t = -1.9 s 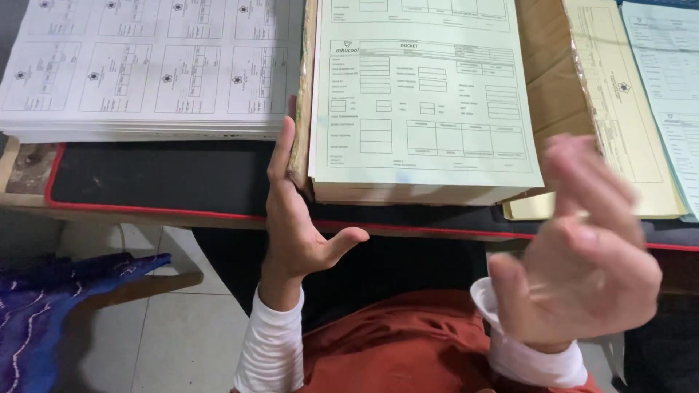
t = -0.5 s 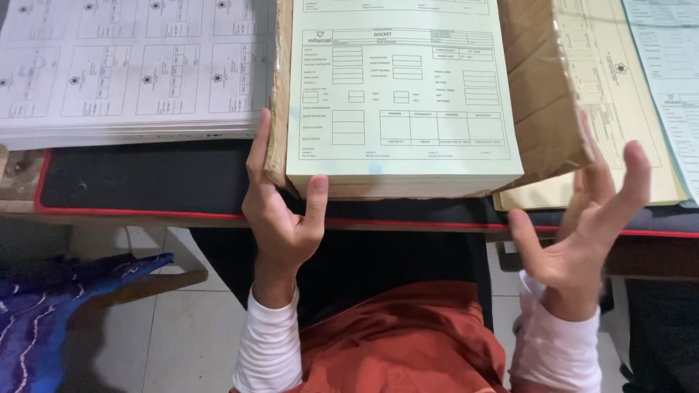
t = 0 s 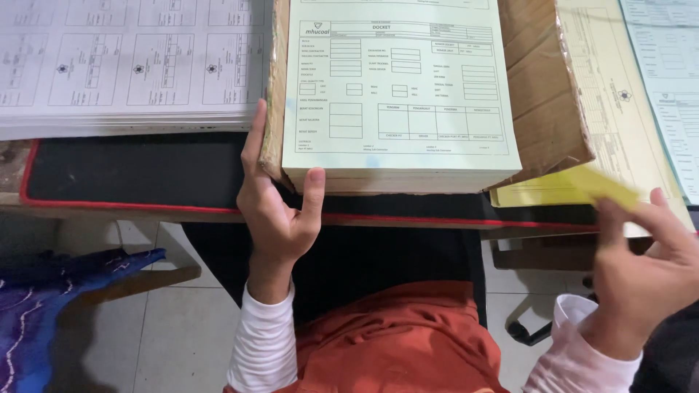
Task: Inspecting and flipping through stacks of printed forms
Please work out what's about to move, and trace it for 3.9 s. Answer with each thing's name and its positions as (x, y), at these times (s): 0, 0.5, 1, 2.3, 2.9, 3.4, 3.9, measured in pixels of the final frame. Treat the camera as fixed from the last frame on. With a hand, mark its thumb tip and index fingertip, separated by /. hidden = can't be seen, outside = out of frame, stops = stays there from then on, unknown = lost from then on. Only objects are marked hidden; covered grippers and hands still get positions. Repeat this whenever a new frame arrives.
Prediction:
yellow form with emblem: (612, 98) (557, 132) (393, 72) (399, 55) (399, 55) hidden hidden
white sheet of printed cards: (126, 46) (126, 46) (126, 46) (121, 78) (389, 76) (422, 73) (401, 53)
left hand: (315, 169)/(262, 117) (314, 171)/(258, 115) (286, 227)/(248, 120) (190, 141)/(193, 133) (393, 193)/(403, 201) (302, 229)/(303, 146) (327, 199)/(232, 112)
right hand: (606, 194)/(617, 201) (593, 317)/(655, 255) (347, 197)/(326, 177) (497, 167)/(508, 142) (563, 206)/(615, 136) (499, 223)/(565, 162) (484, 209)/(545, 152)

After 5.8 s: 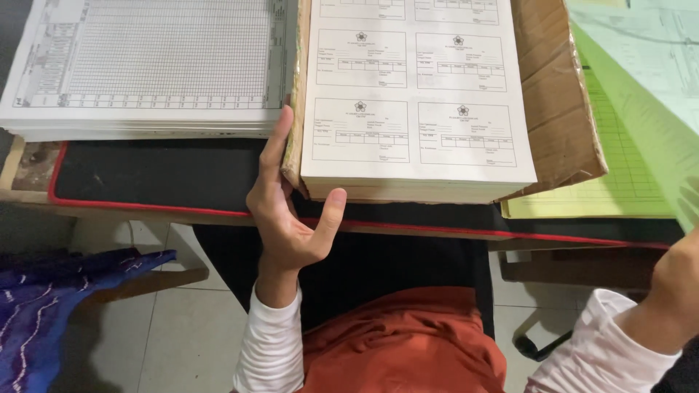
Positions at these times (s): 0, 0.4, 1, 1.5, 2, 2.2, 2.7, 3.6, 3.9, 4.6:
green docket form: hidden (576, 100) (434, 88) (420, 68) (420, 68) (420, 68) (420, 68) hidden hidden hidden
yellow table form with dark bar: (617, 153) (617, 153) (617, 153) (617, 153) (617, 153) (626, 120) (561, 121) (437, 84) (427, 74) (422, 74)
left hand: (340, 187)/(283, 121) (340, 189)/(285, 124) (335, 244)/(280, 129) (346, 188)/(284, 123) (343, 198)/(281, 127) (339, 201)/(279, 127) (338, 202)/(281, 126) (347, 199)/(282, 128) (340, 182)/(284, 125) (335, 177)/(287, 129)

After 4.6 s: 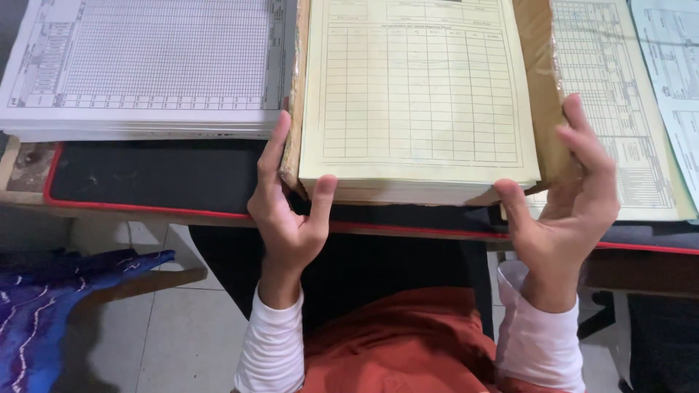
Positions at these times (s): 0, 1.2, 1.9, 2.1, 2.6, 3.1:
yellow table form with dark bar: (417, 71) (425, 86) (425, 86) (425, 86) hidden hidden
white fine-grid form: (147, 50) (125, 108) (426, 89) (410, 87) (426, 96) (428, 88)
left hand: (330, 176)/(280, 127) (166, 170)/(197, 149) (396, 256)/(393, 245) (352, 197)/(367, 217) (310, 192)/(312, 190) (368, 240)/(256, 134)
right hand: (499, 175)/(560, 130) (503, 187)/(587, 157) (531, 222)/(642, 184) (517, 221)/(656, 206) (522, 256)/(535, 214) (494, 250)/(564, 203)

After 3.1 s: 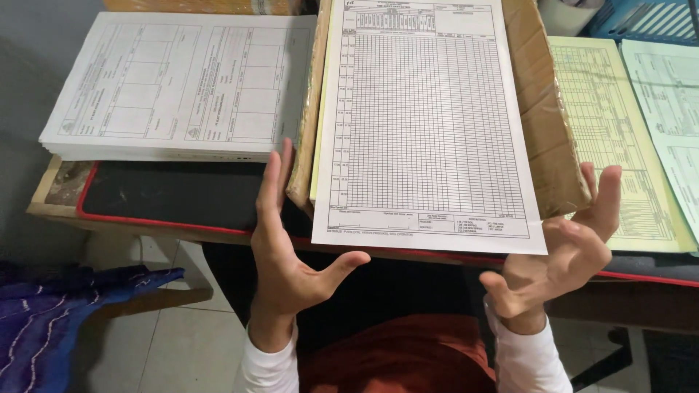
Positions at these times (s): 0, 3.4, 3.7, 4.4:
white fine-grid form: (424, 120) (415, 103) (415, 103) hidden
green checklist form: (670, 126) hidden (558, 134) (398, 114)
left hand: (367, 258)/(268, 158) (328, 233)/(288, 169) (326, 233)/(286, 169) (332, 262)/(282, 172)

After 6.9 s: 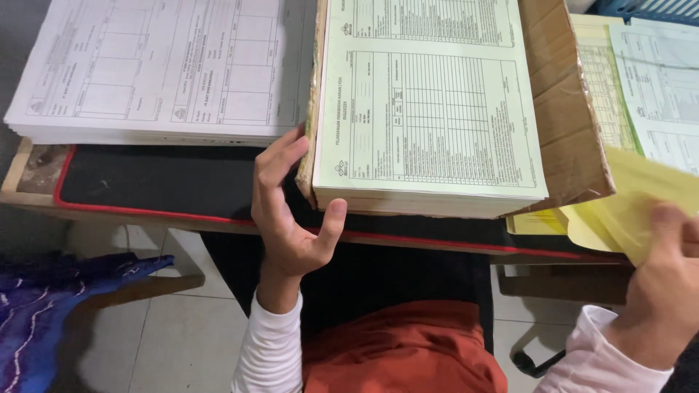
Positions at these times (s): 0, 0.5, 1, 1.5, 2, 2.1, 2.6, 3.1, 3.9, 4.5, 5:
yellow densely printed form: (639, 186) (558, 97) (451, 101) (450, 80) (453, 85) (453, 85) (453, 85) (453, 85) hidden hidden hidden
white two-part receipt form: (164, 60) (164, 60) (164, 60) (164, 60) (164, 60) (176, 74) (313, 88) (479, 142) (442, 67) stops
green checklist form: (661, 93) (661, 93) (661, 93) (661, 93) (661, 93) (661, 93) (661, 93) (661, 93) (661, 93) (661, 93) (638, 88)
left hand: (338, 198)/(302, 144) (342, 203)/(302, 146) (354, 233)/(306, 145) (348, 195)/(310, 149) (266, 168)/(281, 106) (283, 168)/(291, 121) (307, 168)/(316, 168) (403, 220)/(405, 220) (387, 238)/(288, 132) (366, 198)/(323, 137) (362, 205)/(320, 129)
right hand: (638, 211)/(640, 216) (612, 188)/(572, 159) (397, 218)/(370, 177) (514, 205)/(569, 140) (540, 207)/(554, 150) (553, 203)/(559, 149) (595, 200)/(577, 112) outside/(684, 98) (523, 221)/(571, 137) (686, 214)/outside unknown

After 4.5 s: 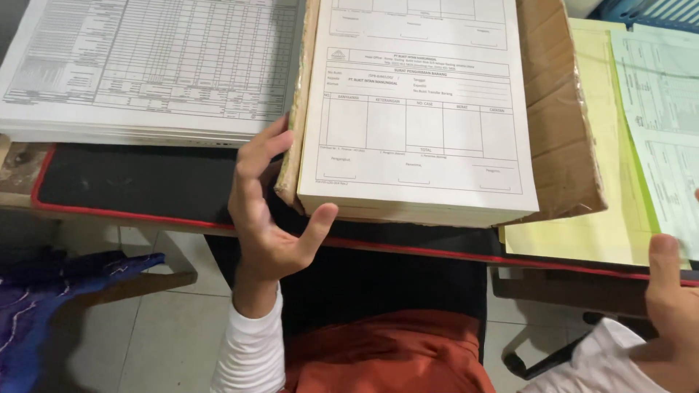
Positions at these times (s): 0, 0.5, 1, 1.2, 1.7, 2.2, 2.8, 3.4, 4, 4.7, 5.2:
green checklist form: (663, 131) (625, 114) (580, 94) (522, 75) (424, 68) (424, 68) (424, 68) (424, 68) hidden hidden hidden
yellow form with emblem: (606, 153) (606, 153) (606, 153) (606, 153) (606, 153) (606, 153) (621, 152) (634, 147) (437, 92) (414, 83) (414, 83)
left hand: (330, 204)/(286, 140) (326, 211)/(284, 132) (327, 211)/(283, 137) (330, 217)/(285, 140) (348, 255)/(284, 138) (317, 192)/(286, 140) (331, 208)/(286, 140) (334, 205)/(286, 138) (334, 240)/(278, 137) (327, 193)/(283, 136) (257, 205)/(259, 121)

